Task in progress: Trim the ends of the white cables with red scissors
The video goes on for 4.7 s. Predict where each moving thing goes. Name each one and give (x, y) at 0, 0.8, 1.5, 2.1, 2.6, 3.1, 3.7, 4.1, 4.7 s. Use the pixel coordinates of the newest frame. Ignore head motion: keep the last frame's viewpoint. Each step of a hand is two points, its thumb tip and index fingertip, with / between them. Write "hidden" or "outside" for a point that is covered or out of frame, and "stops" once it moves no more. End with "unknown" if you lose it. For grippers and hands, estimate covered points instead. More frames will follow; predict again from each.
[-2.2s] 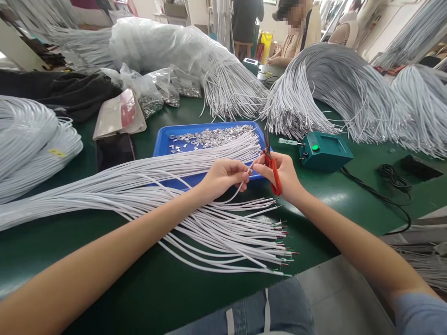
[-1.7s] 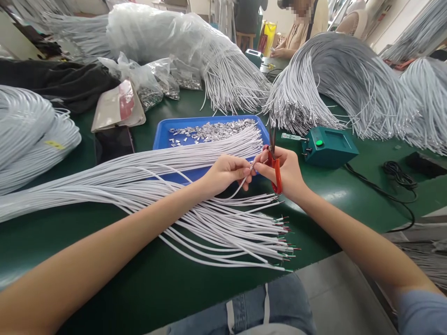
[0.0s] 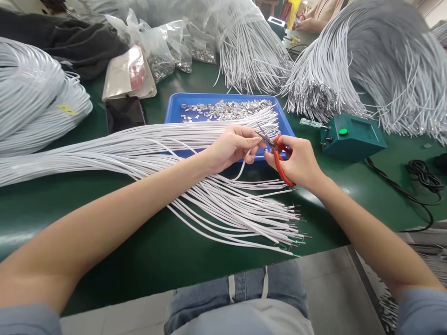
red-handled scissors: (277, 152) (277, 151) (299, 143) (298, 145) (297, 147) (298, 143) (299, 143) (296, 138) (299, 134)
white cable: (236, 178) (238, 177) (244, 176) (243, 176) (242, 175) (245, 176) (242, 175) (256, 170) (253, 179)
left hand: (268, 141)/(263, 148) (268, 140)/(262, 147) (280, 155)/(270, 158) (281, 160)/(266, 159) (276, 160)/(263, 158) (279, 157)/(267, 163) (278, 159)/(264, 156) (271, 172)/(272, 173) (266, 183)/(262, 187)
right hand: (265, 157)/(276, 157) (269, 155)/(281, 159) (273, 147)/(285, 149) (274, 150)/(286, 151) (277, 150)/(284, 153) (277, 150)/(285, 149) (275, 149)/(286, 150) (286, 138)/(287, 136) (290, 130)/(294, 132)

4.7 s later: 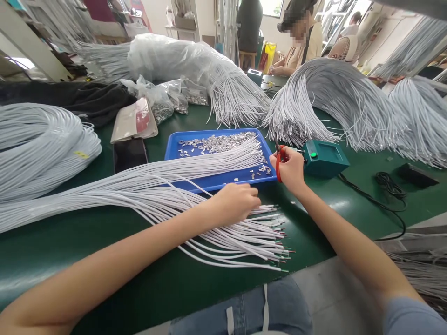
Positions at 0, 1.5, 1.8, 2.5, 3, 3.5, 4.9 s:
red-handled scissors: (278, 160) (275, 167) (273, 169) (272, 169) (272, 171) (273, 170) (263, 172)
left hand: (255, 204)/(252, 208) (259, 181)/(252, 185) (259, 180)/(253, 182) (258, 182)/(250, 186) (259, 182)/(254, 187) (259, 181)/(252, 185) (252, 173)/(249, 176)
right hand: (271, 157)/(274, 159) (256, 169)/(262, 170) (252, 175)/(262, 174) (252, 175)/(263, 175) (254, 177)/(264, 176) stops

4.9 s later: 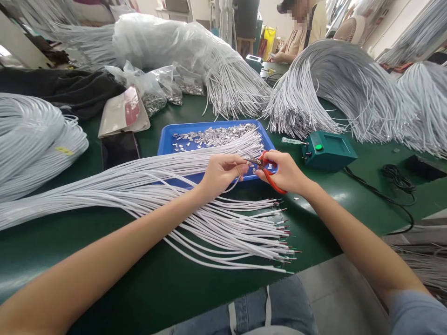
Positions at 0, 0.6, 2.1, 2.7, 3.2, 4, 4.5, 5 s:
red-handled scissors: (265, 167) (264, 169) (279, 165) (277, 165) (278, 166) (271, 171) stops
white cable: (230, 189) (230, 190) (231, 193) (232, 192) (233, 193) (234, 175) stops
left hand: (254, 168)/(250, 172) (258, 172)/(255, 173) (263, 178)/(255, 178) (264, 178)/(254, 178) (262, 178)/(256, 183) (260, 176)/(251, 177) (259, 175)/(251, 175) (262, 177)/(248, 176)

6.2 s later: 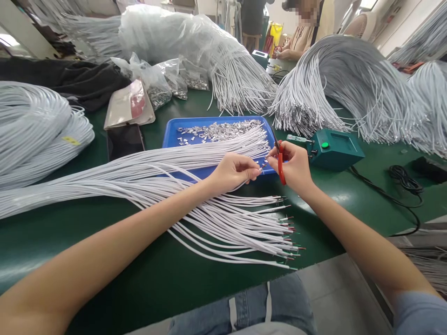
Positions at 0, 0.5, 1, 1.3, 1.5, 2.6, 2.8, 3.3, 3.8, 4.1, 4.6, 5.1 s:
red-handled scissors: (279, 159) (283, 149) (282, 150) (283, 149) (286, 150) (287, 149) (288, 149) (282, 153) (282, 156) (284, 156) (283, 159) (283, 161)
white cable: (237, 187) (258, 198) hidden hidden hidden hidden hidden hidden hidden hidden hidden hidden
white cable: hidden hidden hidden hidden (227, 160) (235, 185) (236, 186) (236, 186) stops
left hand: (264, 173)/(259, 177) (266, 201)/(266, 207) (228, 164)/(226, 169) (218, 160)/(220, 165) (225, 161)/(226, 162) (261, 171)/(263, 170) (260, 169)/(259, 170) (262, 167)/(255, 169) (264, 172)/(257, 174) (266, 172)/(258, 172) (266, 171)/(259, 172) (268, 176)/(258, 174)
right hand: (269, 160)/(273, 159) (277, 149)/(279, 148) (278, 148)/(279, 149) (277, 148)/(279, 151) (278, 147)/(281, 149) (267, 154)/(268, 155) (269, 152)/(273, 153) (263, 156)/(265, 159) (261, 164)/(268, 162) stops

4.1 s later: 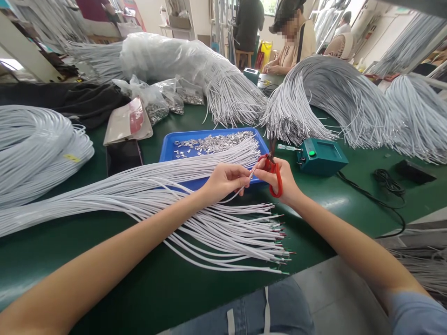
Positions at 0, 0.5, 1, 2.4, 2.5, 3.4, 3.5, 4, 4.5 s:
red-handled scissors: (272, 167) (272, 169) (272, 171) (258, 176) (257, 176) (261, 174) (262, 172) (275, 168) (274, 168)
left hand: (257, 182)/(250, 181) (257, 181)/(251, 181) (258, 185)/(250, 184) (251, 173)/(247, 175) (251, 174)/(247, 176) (245, 167)/(242, 174) (243, 164)/(242, 169) (257, 184)/(253, 183) (258, 184)/(253, 183)

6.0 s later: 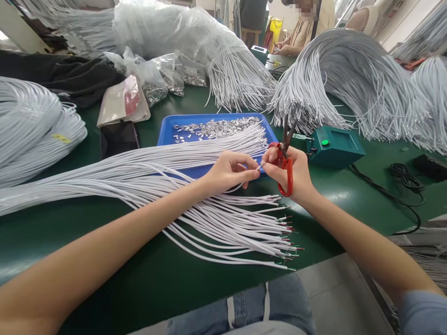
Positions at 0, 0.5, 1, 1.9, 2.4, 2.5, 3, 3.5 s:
red-handled scissors: (284, 159) (283, 159) (286, 159) (282, 161) (282, 160) (280, 161) (280, 158) (281, 149)
white cable: (235, 189) (235, 188) (235, 189) (235, 190) (237, 167) (237, 167) (234, 186) (236, 186)
left hand: (266, 176)/(258, 177) (266, 174)/(259, 173) (266, 173)/(259, 175) (265, 174)/(259, 179) (263, 172)/(249, 174) (265, 174)/(248, 173) (263, 169)/(257, 171) (261, 174)/(259, 174)
right hand: (265, 168)/(274, 166) (262, 168)/(273, 166) (263, 166)/(272, 165) (263, 165)/(272, 165) (255, 162)/(266, 164) (254, 165)/(265, 166) (261, 163)/(267, 161) (272, 149)/(275, 149)

